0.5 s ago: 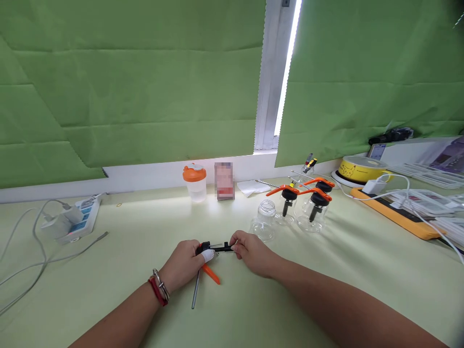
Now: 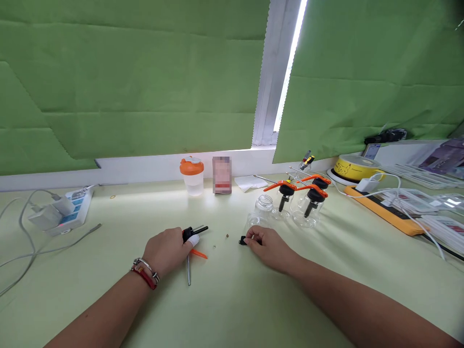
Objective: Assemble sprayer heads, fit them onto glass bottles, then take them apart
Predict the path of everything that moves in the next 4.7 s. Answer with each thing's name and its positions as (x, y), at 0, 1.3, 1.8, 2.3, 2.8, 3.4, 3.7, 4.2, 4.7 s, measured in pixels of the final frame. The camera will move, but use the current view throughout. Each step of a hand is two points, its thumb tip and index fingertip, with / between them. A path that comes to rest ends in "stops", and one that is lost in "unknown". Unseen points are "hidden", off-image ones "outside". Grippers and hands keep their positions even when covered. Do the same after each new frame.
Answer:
black pump tube: (244, 241) (256, 239) (252, 239) (251, 238) (258, 253) (258, 246) (257, 248) (257, 248) (253, 252)
left hand: (194, 236)/(181, 246) (233, 244)/(234, 251) (226, 248)/(228, 254) (225, 248)/(226, 255) (226, 249)/(228, 256) (228, 247)/(231, 253) (230, 246)/(231, 254) (230, 247)/(232, 255) (234, 248)/(236, 252)
right hand: (248, 240)/(248, 243) (254, 233)/(255, 240) (245, 242)/(248, 245) (251, 234)/(253, 240) (261, 254)/(265, 254) (252, 248)/(258, 257) (253, 251)/(247, 249) (252, 251)/(245, 246) (249, 243)/(246, 244)

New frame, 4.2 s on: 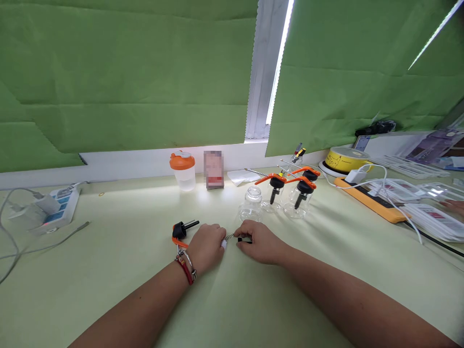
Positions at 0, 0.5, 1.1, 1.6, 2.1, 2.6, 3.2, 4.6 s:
black sprayer head with metal nozzle: (179, 230) (179, 230) (179, 230) (179, 230) (179, 230) (179, 230) (179, 230) (206, 251)
orange sprayer lever: (180, 243) (180, 243) (180, 243) (180, 243) (180, 243) (180, 243) (180, 243) (186, 292)
black pump tube: (244, 241) (241, 244) (241, 244) (241, 244) (235, 242) (236, 244) (228, 232) (233, 231)
small metal spring: (230, 236) (230, 234) (231, 230) (226, 224) (231, 225) stops
left hand: (220, 240)/(222, 248) (224, 241)/(226, 245) (225, 249)/(230, 247) (245, 270)/(252, 252) (238, 261)/(247, 247) (208, 235)/(224, 233) (214, 233)/(229, 228) (200, 260)/(207, 253)
right hand: (241, 243)/(234, 239) (238, 236)/(235, 237) (238, 231)/(233, 229) (237, 226)/(232, 229) (245, 238)/(240, 240) (233, 242)/(236, 241) (233, 233)/(227, 233) (224, 262)/(230, 276)

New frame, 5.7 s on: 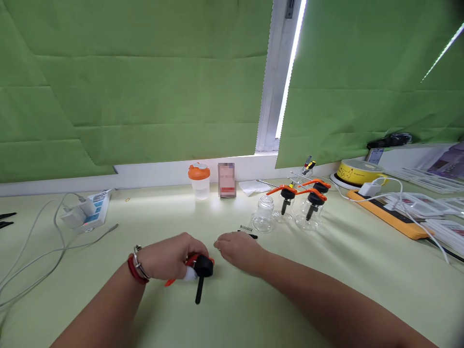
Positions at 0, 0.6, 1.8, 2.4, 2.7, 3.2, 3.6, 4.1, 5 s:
black sprayer head with metal nozzle: (204, 267) (214, 236) (166, 231) stops
orange sprayer lever: (187, 264) (196, 247) (199, 235) stops
thin metal pin: (233, 243) (219, 242) stops
black sprayer head with orange lever: (288, 193) (288, 193) (284, 189) (308, 186) (269, 246) (242, 268) (242, 268) (242, 269) (244, 290)
clear glass bottle: (284, 212) (284, 212) (283, 213) (302, 214) (272, 288) (243, 293) (243, 293) (243, 294) (245, 313)
black pump tube: (283, 208) (283, 208) hidden (304, 208) (273, 279) hidden hidden hidden hidden
small brass nozzle tip: hidden hidden hidden hidden (230, 214) (215, 220) (215, 220) (216, 219) (235, 224)
left hand: (193, 275)/(203, 273) (204, 245)/(201, 243) (170, 236)/(168, 229) (191, 236)/(197, 225) (212, 252)/(222, 258) (212, 248)/(226, 244) (217, 249)/(229, 248) (227, 289)/(236, 239) outside/(265, 293)
right hand: (223, 252)/(216, 253) (216, 244)/(221, 254) (282, 192)/(280, 182) (299, 188)/(298, 178) (262, 250)/(252, 229) (251, 221)/(252, 226) (252, 227)/(250, 231) (257, 231)/(252, 235) (247, 219)/(245, 226)

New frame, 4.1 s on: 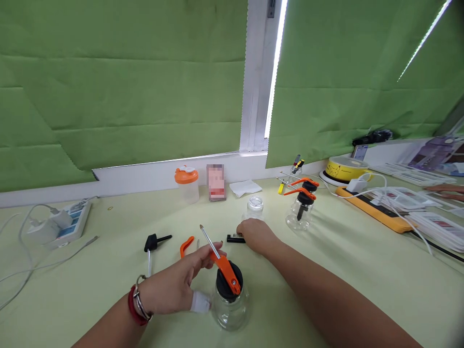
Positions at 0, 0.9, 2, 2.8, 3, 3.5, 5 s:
black sprayer head with orange lever: (229, 279) (230, 304) (195, 303) (193, 267) (190, 267) (188, 266) (185, 278)
clear glass bottle: (230, 307) (232, 331) (192, 328) (185, 332) (182, 332) (181, 331) (224, 294)
black pump tube: hidden hidden hidden (189, 328) (188, 326) (188, 324) (223, 288)
small brass nozzle tip: (202, 226) (220, 231) (233, 261) (232, 258) (233, 254) (230, 254) (218, 243)
left hand: (212, 304)/(223, 246) outside/(253, 306) outside (201, 266)/(201, 263) (197, 265)/(199, 259) (195, 266)/(195, 259) (197, 275)/(196, 274)
right hand: (248, 235)/(243, 239) (236, 223)/(234, 230) (231, 252)/(241, 273) (229, 251)/(234, 259) (231, 247)/(236, 260) (229, 255)/(231, 254) (241, 268)/(228, 289)

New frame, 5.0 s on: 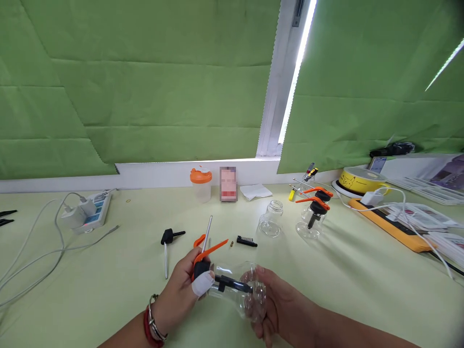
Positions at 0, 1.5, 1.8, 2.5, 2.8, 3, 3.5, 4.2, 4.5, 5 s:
black sprayer head with orange lever: (203, 272) (203, 273) (202, 270) (210, 279) (213, 293) (221, 273) (224, 278) (221, 270) stops
clear glass bottle: (241, 290) (265, 275) (297, 247) (298, 236) stops
black pump tube: (236, 285) (237, 271) (233, 261) (243, 271) (241, 289) (251, 272) (245, 276) (237, 264) stops
left hand: (216, 270)/(214, 269) (209, 253)/(210, 270) (203, 251)/(209, 263) (213, 256)/(216, 266) (209, 266)/(211, 285) (216, 308)/(208, 260) (232, 282)/(219, 292) (231, 271)/(218, 282) (229, 269)/(216, 282) (227, 268)/(215, 282)
right hand: (255, 268)/(241, 287) (277, 295)/(262, 264) (293, 261)/(302, 239) (286, 280)/(279, 260) (252, 291)/(238, 280) (256, 273)/(254, 289) (252, 276)/(245, 283) (244, 270)/(235, 265) (244, 269)/(238, 264) (244, 268)/(239, 264)

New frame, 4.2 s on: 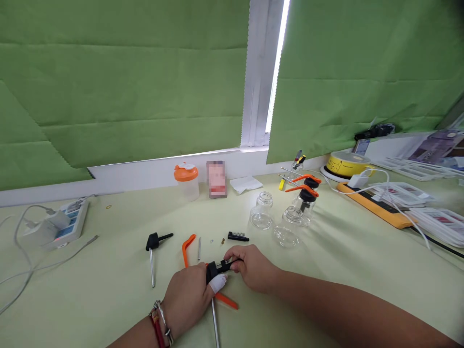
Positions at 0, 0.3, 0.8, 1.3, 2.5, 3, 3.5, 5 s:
black sprayer head with orange lever: (212, 272) (211, 270) (210, 269) (209, 268) (214, 282) (220, 299) stops
black pump tube: (229, 263) (229, 263) (229, 263) (229, 262) (248, 242) (249, 240) (253, 239) (240, 244)
left hand: (221, 272)/(209, 284) (220, 271)/(207, 285) (218, 269)/(206, 285) (219, 268)/(205, 284) (221, 286)/(208, 293) (240, 282)/(239, 261) (252, 272)/(239, 266) (241, 274)/(233, 262)
right hand: (236, 268)/(227, 264) (236, 267)/(230, 263) (237, 267)/(231, 263) (237, 266)/(231, 262) (246, 239)/(246, 246) (247, 237)/(247, 245) (253, 235)/(254, 242) (238, 250)/(237, 247)

